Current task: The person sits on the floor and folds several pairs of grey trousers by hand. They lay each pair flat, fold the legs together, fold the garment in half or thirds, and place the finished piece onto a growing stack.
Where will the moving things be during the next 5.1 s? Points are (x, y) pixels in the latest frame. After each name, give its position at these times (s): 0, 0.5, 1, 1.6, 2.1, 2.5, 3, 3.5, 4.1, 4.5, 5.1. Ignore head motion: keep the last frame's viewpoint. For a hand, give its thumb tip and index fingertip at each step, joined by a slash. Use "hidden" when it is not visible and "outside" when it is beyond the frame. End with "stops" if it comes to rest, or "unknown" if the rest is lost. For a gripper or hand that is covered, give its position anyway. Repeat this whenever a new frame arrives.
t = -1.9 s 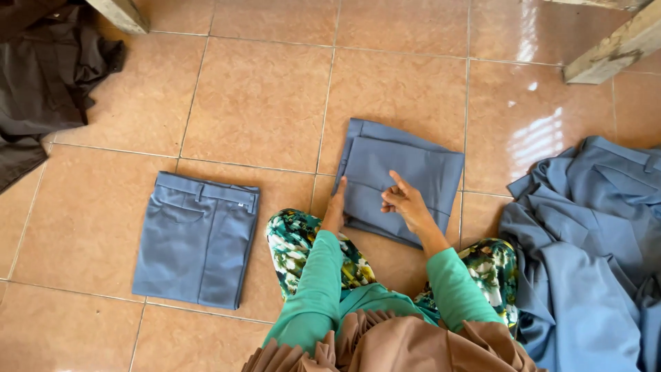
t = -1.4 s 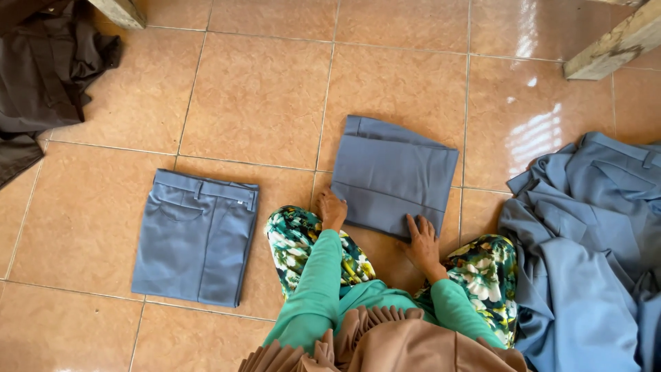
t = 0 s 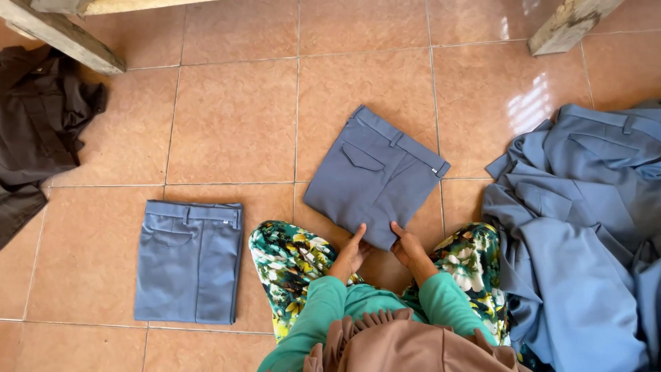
grey trousers: (376, 178) (369, 191) (226, 208) (194, 258) (200, 261) (192, 264) stops
left hand: (368, 217)/(361, 229) (353, 218)/(342, 211) (198, 254)/(190, 245) (199, 309)/(181, 316) (203, 319)/(179, 331) (200, 254)/(180, 245) (215, 247)/(199, 239) (254, 210)/(239, 197) (331, 190)/(320, 173) (399, 193)/(394, 174) (605, 308)/(625, 288)
right hand: (391, 217)/(393, 218) (421, 183)/(421, 186) (260, 150)/(262, 138) (223, 220)/(233, 201) (240, 211)/(246, 194) (212, 237)/(200, 221) (226, 245)/(213, 230) (270, 209)/(263, 188) (345, 195)/(350, 172) (407, 202)/(421, 181) (600, 306)/(645, 308)

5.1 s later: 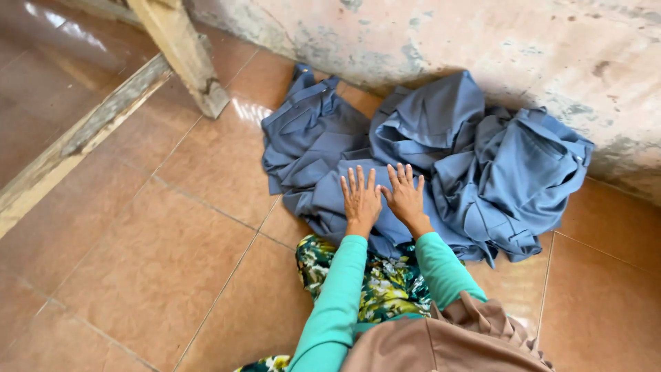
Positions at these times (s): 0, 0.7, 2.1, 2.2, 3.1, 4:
grey trousers: (522, 170) (528, 159) (432, 165) (429, 162) (403, 180) (375, 185)
left hand: (378, 186)/(371, 169) (440, 185)/(434, 177) (324, 128)/(322, 125) (333, 124)/(328, 126) (290, 201)/(278, 207) (257, 235)/(270, 245)
right hand: (379, 186)/(388, 165) (493, 180)/(534, 161) (412, 121)/(410, 115) (407, 122)/(404, 117) (306, 221)/(312, 220) (339, 225)/(335, 222)

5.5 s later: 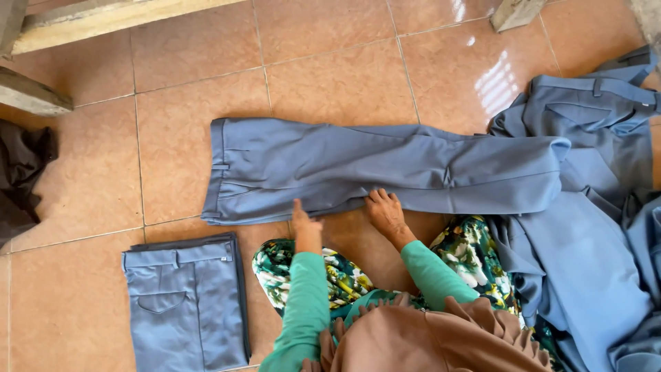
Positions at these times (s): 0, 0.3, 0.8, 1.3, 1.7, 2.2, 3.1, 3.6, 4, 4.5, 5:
grey trousers: (382, 170) (377, 171) (314, 179) (305, 184) (309, 177) (301, 177) (309, 174) (311, 177) (310, 178) (308, 178) (310, 173)
left hand: (294, 195)/(297, 215) (323, 186)/(320, 199) (215, 197)/(215, 213) (304, 192)/(298, 176) (328, 199)/(310, 178) (326, 198)/(306, 177) (354, 185)/(352, 168) (390, 181)/(394, 165) (388, 219)/(393, 211) (380, 235)/(387, 220) (368, 208)/(378, 227)
right hand: (370, 203)/(370, 206) (379, 201)/(379, 204) (391, 217)/(388, 213) (420, 183)/(420, 178) (434, 181)/(438, 181) (386, 177)/(385, 160) (435, 170)/(445, 161) (432, 170)/(430, 168) (425, 168)/(435, 175) (418, 177)/(432, 177) (421, 173)/(428, 161)

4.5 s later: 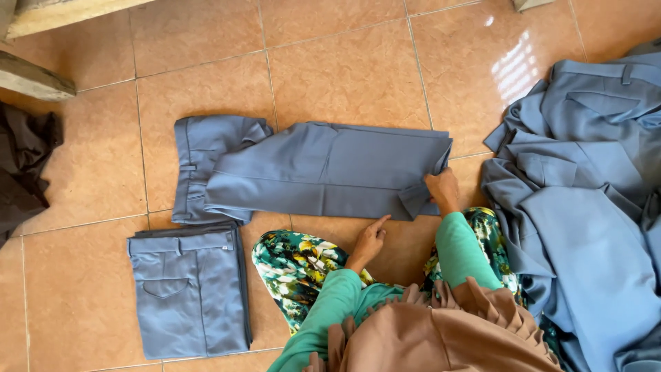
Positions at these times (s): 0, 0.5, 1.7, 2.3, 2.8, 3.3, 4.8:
grey trousers: (310, 173) (311, 168) (310, 169) (313, 169) (319, 167) (393, 178) (330, 173)
left hand: (382, 232)/(390, 218) (369, 206)/(380, 225) (296, 183)/(294, 197) (300, 186)/(292, 200) (323, 191)/(311, 178) (425, 225)/(423, 207) (328, 213)/(327, 201)
right hand: (423, 174)/(438, 174) (425, 172)/(434, 158) (433, 176)/(442, 164) (439, 180)/(461, 174) (444, 172)/(455, 162) (589, 168)/(592, 154) (436, 197)/(450, 187)

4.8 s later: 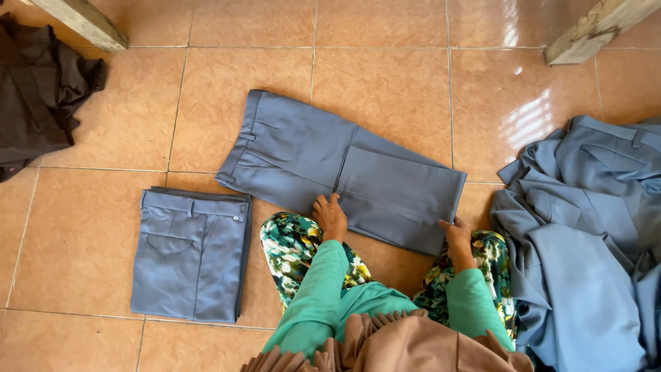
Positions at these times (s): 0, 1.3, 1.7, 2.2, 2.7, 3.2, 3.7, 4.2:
grey trousers: (346, 174) (374, 173) (378, 178) (341, 188) (399, 170) (392, 176) (356, 187) (159, 233)
left hand: (335, 211)/(337, 199) (317, 189)/(308, 185) (338, 203)/(320, 197) (330, 195)/(328, 190) (398, 211)/(395, 229) (387, 211)/(365, 213) (323, 208)/(322, 196) (175, 292)/(156, 287)
right hand: (440, 218)/(454, 212) (381, 235)/(390, 211) (396, 239)/(405, 208) (390, 240)/(384, 222) (400, 223)/(411, 221) (412, 214)/(414, 214) (414, 162)/(419, 159) (214, 171)/(223, 153)

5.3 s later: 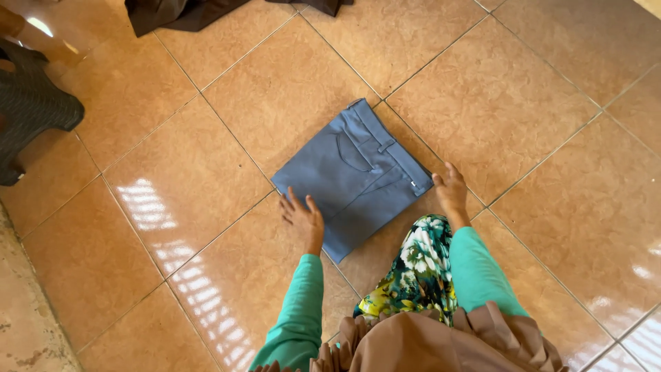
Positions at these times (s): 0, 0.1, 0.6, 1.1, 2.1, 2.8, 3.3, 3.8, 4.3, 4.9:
left hand: (311, 198)/(291, 189) (338, 185)/(323, 169) (390, 196)/(381, 174) (464, 200)/(465, 175) (591, 283)/(602, 260) outside outside outside outside outside
right hand: (432, 175)/(444, 163) (418, 176)/(429, 157) (396, 197)/(402, 174) (469, 207)/(490, 188) (608, 309)/(644, 306) outside outside outside outside outside

